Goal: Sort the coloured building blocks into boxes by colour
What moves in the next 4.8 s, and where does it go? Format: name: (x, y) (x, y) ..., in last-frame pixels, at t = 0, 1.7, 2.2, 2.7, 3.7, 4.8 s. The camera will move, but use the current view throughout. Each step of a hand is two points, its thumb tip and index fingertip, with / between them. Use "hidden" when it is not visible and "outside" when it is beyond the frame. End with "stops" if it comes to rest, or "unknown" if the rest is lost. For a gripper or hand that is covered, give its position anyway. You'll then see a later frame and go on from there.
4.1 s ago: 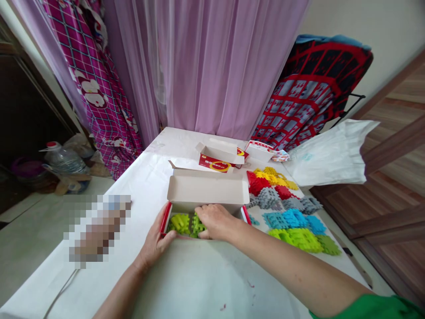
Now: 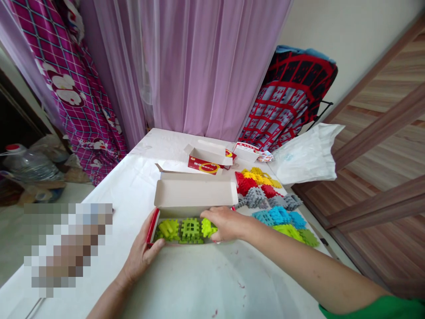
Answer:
long red cardboard box with open lid: (195, 216) hidden hidden (186, 216) (200, 215) (197, 211)
olive green waffle block stack: (308, 237) (308, 237) (306, 233) (308, 236) (228, 221) (229, 226)
right hand: (213, 240)/(202, 220) (310, 229)/(301, 220) (304, 240)/(308, 224) (306, 240)/(307, 228) (228, 234)/(218, 201) (242, 233)/(235, 226)

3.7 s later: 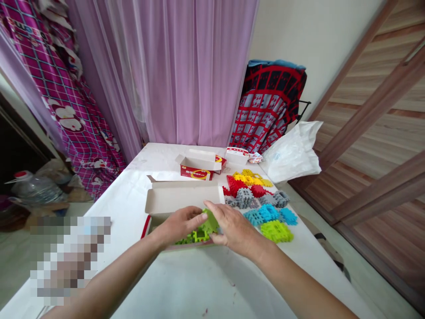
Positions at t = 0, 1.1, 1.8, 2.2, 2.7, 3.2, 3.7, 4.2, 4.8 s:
green lattice waffle block stack: (188, 237) (188, 237) (188, 237) (188, 236) (189, 235) (189, 233) (182, 229) (184, 234) (183, 233)
lime green window-frame block stack: (201, 234) hidden hidden (203, 232) (201, 233) (201, 226) (198, 226) (197, 231) (200, 232)
olive green waffle block stack: (211, 222) (218, 228) (218, 229) (215, 229) (211, 230) (213, 228) hidden hidden (212, 229)
left hand: (209, 217)/(206, 217) (216, 228)/(219, 223) (217, 227)/(218, 226) (205, 220)/(211, 217) (197, 230)/(201, 226) (188, 225)/(194, 222) (166, 249)/(170, 239) (195, 251)/(185, 227) (185, 258)/(184, 234)
right hand: (213, 234)/(202, 204) (228, 233)/(223, 227) (229, 234)/(224, 227) (234, 233)/(228, 227) (217, 231)/(212, 239) (214, 226)/(208, 230) (206, 231)/(200, 226) (205, 238)/(195, 225) (212, 222)/(202, 223)

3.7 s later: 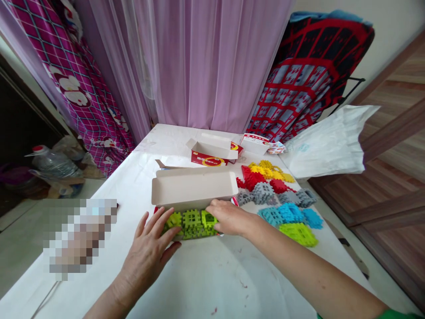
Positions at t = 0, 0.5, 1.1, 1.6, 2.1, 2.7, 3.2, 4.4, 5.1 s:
lime green solid waffle block stack: (173, 221) hidden hidden (176, 232) stops
green lattice waffle block stack: (191, 222) (193, 227) (192, 226) (195, 230) stops
lime green window-frame block stack: (209, 219) (207, 224) (210, 225) (210, 225) (214, 228) hidden hidden (216, 225) (214, 223)
left hand: (173, 242)/(178, 231) (206, 248)/(194, 219) (195, 255)/(193, 227) (194, 256)/(192, 254) (212, 239)/(211, 222) (222, 237)/(224, 232) (225, 238)/(231, 230) (216, 238)/(221, 236) (217, 236)/(220, 232)
right hand: (217, 226)/(211, 219) (215, 233)/(205, 217) (226, 218)/(214, 217) (251, 236)/(243, 230) (238, 240)/(229, 238) (237, 237)/(230, 238) stops

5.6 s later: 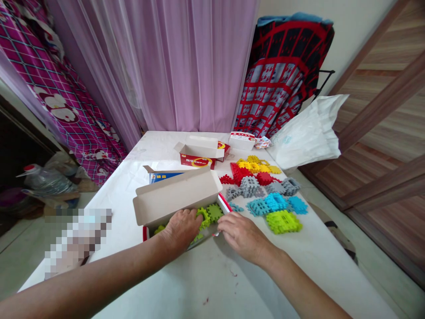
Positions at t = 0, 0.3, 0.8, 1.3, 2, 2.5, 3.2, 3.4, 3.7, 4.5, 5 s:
long red cardboard box with open lid: (181, 209) (180, 210) (181, 210) (181, 210) (183, 213) (183, 211) (195, 209) (196, 209) (196, 210) (196, 211) (194, 213)
lime green solid waffle block stack: (160, 230) (160, 230) (160, 230) (160, 230) (160, 230) (160, 230) (166, 229) (166, 231) (168, 233) (179, 232) (179, 232)
green lattice waffle block stack: (185, 228) (185, 228) (185, 228) (185, 228) (185, 228) (182, 233) (186, 235) (187, 234) (189, 234) (193, 232) (196, 231)
lime green window-frame block stack: (203, 218) (203, 220) (206, 220) (206, 221) (213, 226) stops
left hand: (195, 228)/(198, 223) (195, 231)/(199, 223) (207, 232)/(202, 216) (209, 233)/(204, 215) (166, 215)/(166, 211) (150, 247)/(139, 230) (157, 237)/(154, 219) (158, 238)/(156, 220) stops
right hand: (225, 230)/(219, 234) (224, 230)/(218, 233) (224, 230)/(220, 234) (223, 231)/(220, 235) (227, 230)/(220, 232) (187, 232)/(181, 230) (181, 225)/(173, 229) (176, 229)/(171, 234) (167, 231)/(169, 229) (184, 221)/(177, 224) (179, 234)/(175, 240)

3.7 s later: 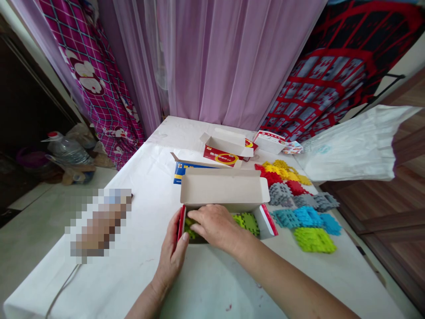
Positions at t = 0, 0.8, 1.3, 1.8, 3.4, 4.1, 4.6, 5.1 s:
long red cardboard box with open lid: (226, 209) (226, 210) (222, 212) (220, 213) (244, 219) (244, 219) (235, 212) (235, 207)
lime green solid waffle block stack: (191, 227) (199, 225) stops
lime green waffle block stack: (307, 239) (307, 239) (307, 239) (307, 239) (319, 228) (263, 221) (260, 227) (269, 230)
right hand: (193, 226)/(193, 224) (212, 219)/(203, 220) (205, 231)/(199, 236) (265, 224)/(250, 221) (315, 232)/(319, 212) (274, 231)/(281, 201) (287, 242)/(278, 225) (286, 241)/(277, 226)

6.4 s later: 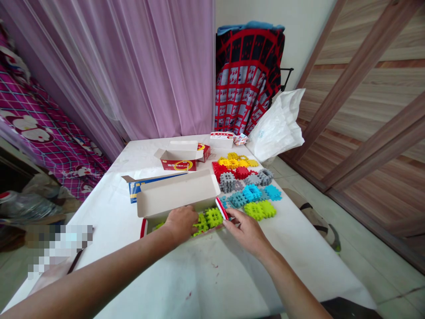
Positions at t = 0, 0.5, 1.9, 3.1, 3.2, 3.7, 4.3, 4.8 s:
lime green flat-topped waffle block stack: (255, 211) (255, 211) (255, 210) (238, 208) (215, 210) (197, 215) (197, 222) (198, 224)
left hand: (196, 230)/(196, 226) (198, 233)/(198, 230) (119, 226)/(117, 220) (133, 230)/(132, 224) (131, 232)/(128, 225) (190, 213)/(190, 212) (194, 223)/(193, 218) (192, 222)/(196, 221)
right hand: (225, 221)/(222, 213) (226, 221)/(222, 213) (269, 217)/(267, 203) (238, 217)/(239, 199) (218, 221)/(217, 200) (201, 224)/(195, 206) (231, 221)/(227, 209) (251, 225)/(245, 215)

